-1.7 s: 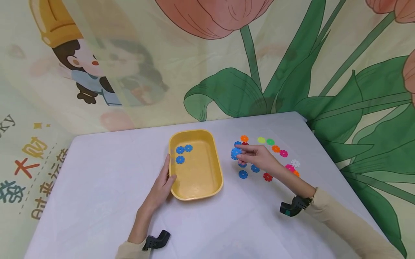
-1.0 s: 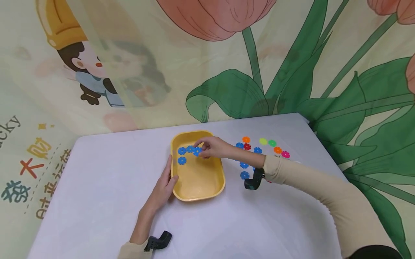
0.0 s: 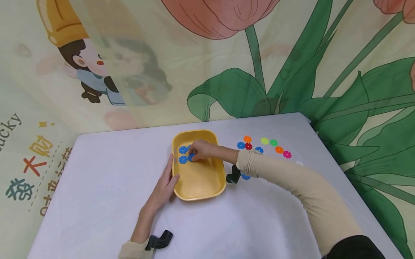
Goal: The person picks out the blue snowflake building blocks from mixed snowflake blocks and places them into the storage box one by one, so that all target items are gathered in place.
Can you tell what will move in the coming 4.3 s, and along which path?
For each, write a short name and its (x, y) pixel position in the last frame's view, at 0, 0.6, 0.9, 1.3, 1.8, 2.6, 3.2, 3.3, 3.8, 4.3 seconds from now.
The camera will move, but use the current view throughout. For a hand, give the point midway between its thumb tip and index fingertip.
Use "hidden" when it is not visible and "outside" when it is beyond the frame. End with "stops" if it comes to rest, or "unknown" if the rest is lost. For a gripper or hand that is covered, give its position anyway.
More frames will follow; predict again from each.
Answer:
right hand: (189, 158) (190, 159) (190, 158) (193, 151) (242, 168) (260, 176) (260, 159) (261, 154) (258, 149) (258, 150)

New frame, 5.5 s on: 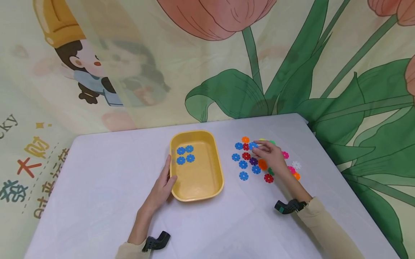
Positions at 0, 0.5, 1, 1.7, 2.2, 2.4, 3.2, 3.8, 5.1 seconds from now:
blue snowflake block: (254, 145) (239, 152) (223, 163) (196, 172) (183, 170) (181, 170) (179, 168) (180, 169) (181, 172)
right hand: (253, 145) (240, 152) (223, 163) (196, 172) (182, 171) (180, 170) (178, 169) (182, 172) (250, 160)

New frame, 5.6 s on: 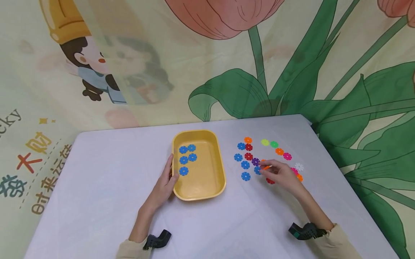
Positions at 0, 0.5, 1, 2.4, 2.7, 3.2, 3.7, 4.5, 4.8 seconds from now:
blue snowflake block: (258, 170) (258, 170) (258, 170) (256, 168) (254, 164) (242, 166) (225, 170) (196, 167) (193, 168)
right hand: (260, 169) (258, 170) (258, 172) (256, 168) (253, 163) (241, 166) (225, 169) (194, 167) (191, 168)

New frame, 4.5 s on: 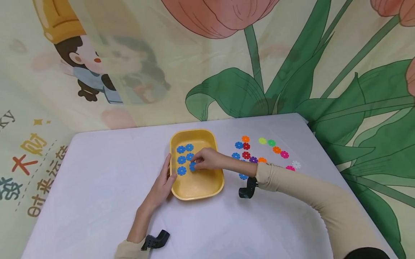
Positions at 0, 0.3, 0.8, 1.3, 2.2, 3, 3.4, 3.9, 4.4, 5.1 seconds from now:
right hand: (192, 166) (189, 167) (189, 167) (189, 167) (201, 158) (235, 165) (239, 159) (246, 156) (245, 161) (247, 166)

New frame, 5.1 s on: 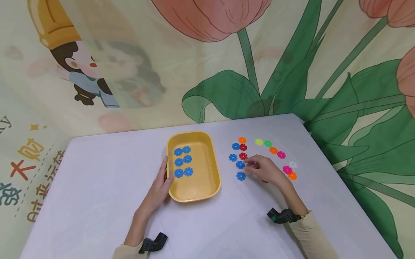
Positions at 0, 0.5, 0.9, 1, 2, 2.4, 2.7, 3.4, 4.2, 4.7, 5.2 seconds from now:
blue snowflake block: (241, 176) (241, 176) (241, 176) (241, 176) (241, 175) (240, 176) (240, 176) (240, 176) (232, 169) (230, 170) (222, 170)
right hand: (244, 167) (249, 165) (244, 173) (243, 174) (241, 177) (240, 178) (240, 178) (239, 177) (231, 168) (229, 168) (221, 169)

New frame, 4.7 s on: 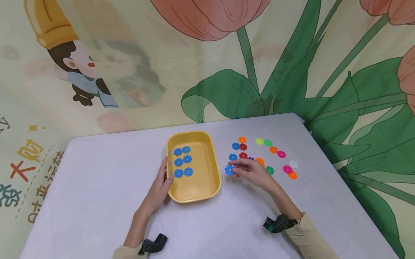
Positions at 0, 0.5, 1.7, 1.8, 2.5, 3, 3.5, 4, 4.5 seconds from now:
blue snowflake block: (230, 170) (221, 170) (180, 168) (178, 169) (178, 187) (178, 189) (177, 181) stops
right hand: (229, 168) (221, 169) (179, 170) (176, 170) (175, 182) (174, 183) (177, 179) (175, 179) (177, 182)

